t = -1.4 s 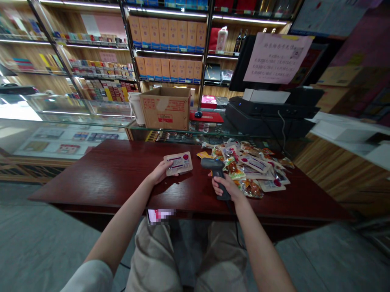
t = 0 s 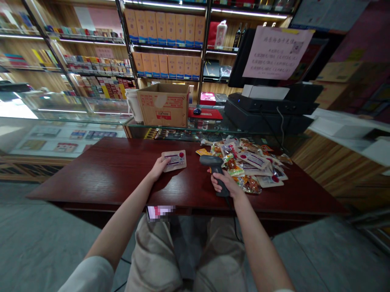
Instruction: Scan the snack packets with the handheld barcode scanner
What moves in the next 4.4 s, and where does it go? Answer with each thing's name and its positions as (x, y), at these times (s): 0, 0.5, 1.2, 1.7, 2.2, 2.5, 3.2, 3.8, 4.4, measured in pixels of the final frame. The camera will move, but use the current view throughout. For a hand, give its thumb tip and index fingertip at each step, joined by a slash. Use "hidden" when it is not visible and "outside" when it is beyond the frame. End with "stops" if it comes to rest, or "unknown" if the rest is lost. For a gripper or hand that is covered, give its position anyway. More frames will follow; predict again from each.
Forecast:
black handheld barcode scanner: (216, 170) (217, 169) (230, 163) (233, 163) (231, 164) (222, 163) (208, 159) (211, 158) (218, 156)
flat white snack packet with purple print: (174, 160) (171, 158) (128, 161) stops
yellow snack packet: (202, 152) (202, 152) (202, 152) (205, 152) (198, 144) (184, 144) (178, 144) (174, 147) (148, 151)
left hand: (172, 157)/(174, 155) (176, 164)/(179, 158) (153, 155)/(142, 153) (206, 156)/(196, 151) (196, 147)/(189, 145) (179, 143)/(175, 142) (174, 144)/(171, 142) (170, 144)/(169, 142) (161, 154)/(161, 153)
right hand: (213, 174)/(209, 172) (213, 173)/(209, 170) (227, 166)/(225, 167) (231, 165)/(227, 167) (228, 165)/(225, 167) (219, 164)/(218, 167) (205, 161)/(202, 160) (207, 161)/(204, 159) (215, 158)/(214, 159)

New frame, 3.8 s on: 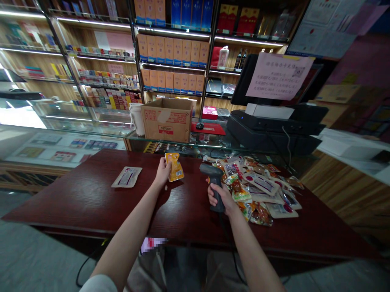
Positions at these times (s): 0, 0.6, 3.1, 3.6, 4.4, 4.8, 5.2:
black handheld barcode scanner: (214, 181) (222, 179) (265, 185) (277, 179) (212, 171) stops
yellow snack packet: (174, 166) (147, 168) (142, 172) stops
clear packet of brown meat: hidden hidden (195, 178) (195, 176) (176, 160) (177, 163) (175, 166)
left hand: (171, 161)/(170, 159) (160, 171)/(161, 170) (228, 230)/(237, 203) (201, 183)/(196, 170) (175, 159)/(174, 153) (176, 158)/(177, 158) (176, 156)/(176, 164)
right hand: (210, 184)/(207, 181) (220, 181)/(218, 181) (253, 171)/(253, 174) (269, 169)/(264, 169) (210, 169)/(209, 173) (209, 171)/(209, 173) (208, 173)/(205, 171)

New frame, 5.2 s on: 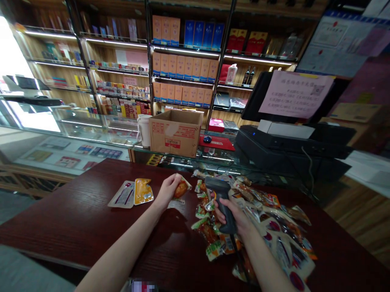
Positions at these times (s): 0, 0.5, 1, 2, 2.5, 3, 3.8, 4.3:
black handheld barcode scanner: (222, 199) (220, 202) (223, 201) (219, 203) (219, 205) (220, 204) (233, 197) (239, 195)
clear packet of brown meat: (181, 188) (181, 187) (173, 187) (186, 187) (190, 188) (190, 187) (152, 185) (135, 184)
left hand: (182, 176)/(181, 185) (181, 177)/(177, 186) (172, 177)/(173, 181) (185, 181)/(188, 179) (194, 195)/(194, 182) (192, 196)/(191, 183) (164, 183)/(163, 180) (186, 193)/(183, 188)
right hand: (219, 199)/(215, 196) (216, 203)/(212, 201) (219, 201)/(216, 200) (215, 204)/(215, 207) (213, 206)/(212, 206) (214, 205)/(216, 208) (227, 195)/(226, 197) (235, 192)/(231, 191)

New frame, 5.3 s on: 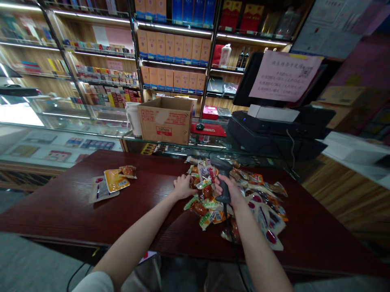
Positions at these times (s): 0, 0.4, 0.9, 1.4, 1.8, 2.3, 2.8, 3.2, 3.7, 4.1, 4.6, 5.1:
black handheld barcode scanner: (222, 178) (222, 177) (217, 178) (217, 178) (217, 179) (213, 182) (211, 183) (210, 183) (212, 182) (223, 178) stops
clear packet of brown meat: (193, 182) (181, 161) (181, 159) (177, 165) (180, 167) (180, 165) (177, 162) (177, 163) (140, 169) stops
clear packet of brown meat: (194, 170) (194, 170) (194, 170) (194, 170) (194, 170) (194, 170) (194, 170) (194, 170) (194, 170) (191, 170) (185, 171) (182, 162)
left hand: (196, 192)/(191, 182) (185, 170)/(177, 165) (184, 163)/(184, 159) (179, 161)/(180, 166) (180, 163)/(185, 164) (176, 162)/(187, 162) (173, 160)/(183, 158) (172, 158)/(181, 158) (147, 168)/(140, 164) (193, 179)/(193, 168) (182, 178)/(180, 165) (181, 161)/(183, 162)
right hand: (218, 175)/(218, 177) (217, 176)/(218, 180) (213, 179)/(209, 177) (212, 180)/(209, 177) (211, 180)/(208, 178) (209, 184)/(208, 183) (204, 186)/(206, 187) (204, 185)/(204, 184) (206, 183)/(208, 184) (216, 175)/(216, 177) (215, 176)/(216, 178) (214, 179)/(212, 179)

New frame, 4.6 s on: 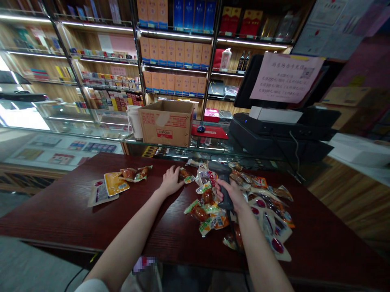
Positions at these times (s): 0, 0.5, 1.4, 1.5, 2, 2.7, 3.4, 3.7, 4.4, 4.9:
black handheld barcode scanner: (223, 181) (222, 182) (214, 186) (215, 185) (219, 183) (229, 181) (227, 180) (224, 182) (225, 180) (221, 182)
clear packet of brown meat: (185, 174) (182, 165) (183, 165) (184, 165) (159, 162) (151, 164) (149, 169) stops
long narrow pale snack packet: hidden hidden hidden hidden (194, 163) (194, 163) (191, 169) (179, 177) (176, 168) (174, 161)
left hand: (183, 181)/(181, 168) (182, 164)/(184, 165) (186, 166)/(186, 161) (185, 166)/(186, 162) (157, 166)/(158, 159) (163, 169)/(162, 158) (187, 175)/(185, 168) (177, 180)/(175, 174) unknown
right hand: (216, 179)/(217, 181) (215, 182)/(214, 182) (208, 187)/(210, 188) (208, 187)/(210, 188) (213, 183)/(214, 185) (223, 177)/(219, 176) (222, 178)/(220, 178) (218, 179)/(218, 183) (220, 179)/(218, 180) (216, 183)/(214, 183)

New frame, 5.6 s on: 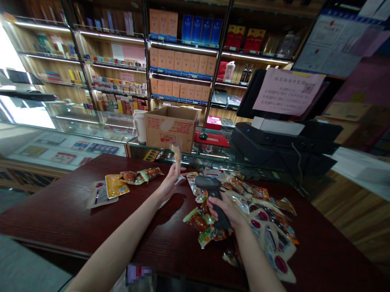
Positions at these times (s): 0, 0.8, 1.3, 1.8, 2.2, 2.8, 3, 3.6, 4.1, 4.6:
black handheld barcode scanner: (214, 196) (211, 200) (211, 199) (216, 195) (217, 194) (227, 191) stops
long narrow pale snack packet: (177, 163) (179, 164) (179, 165) (164, 170) (168, 172) (154, 177) stops
silvery white printed snack packet: (193, 181) (193, 181) (193, 181) (193, 181) (193, 181) (193, 181) (193, 181) (193, 181) (191, 180) (176, 165)
left hand: (179, 170)/(180, 164) (174, 168)/(180, 164) (173, 168)/(180, 163) (161, 171)/(157, 170) (169, 178)/(171, 171) (188, 185)/(188, 176) (192, 189)/(190, 185) (189, 188)/(185, 182) (190, 187)/(192, 181) (174, 170)/(172, 163)
right hand: (208, 198)/(209, 198) (204, 201)/(203, 200) (204, 200)/(205, 200) (210, 195)/(214, 198) (211, 194)/(213, 196) (222, 189)/(222, 191) (223, 189)/(222, 190) (223, 190)/(219, 188) stops

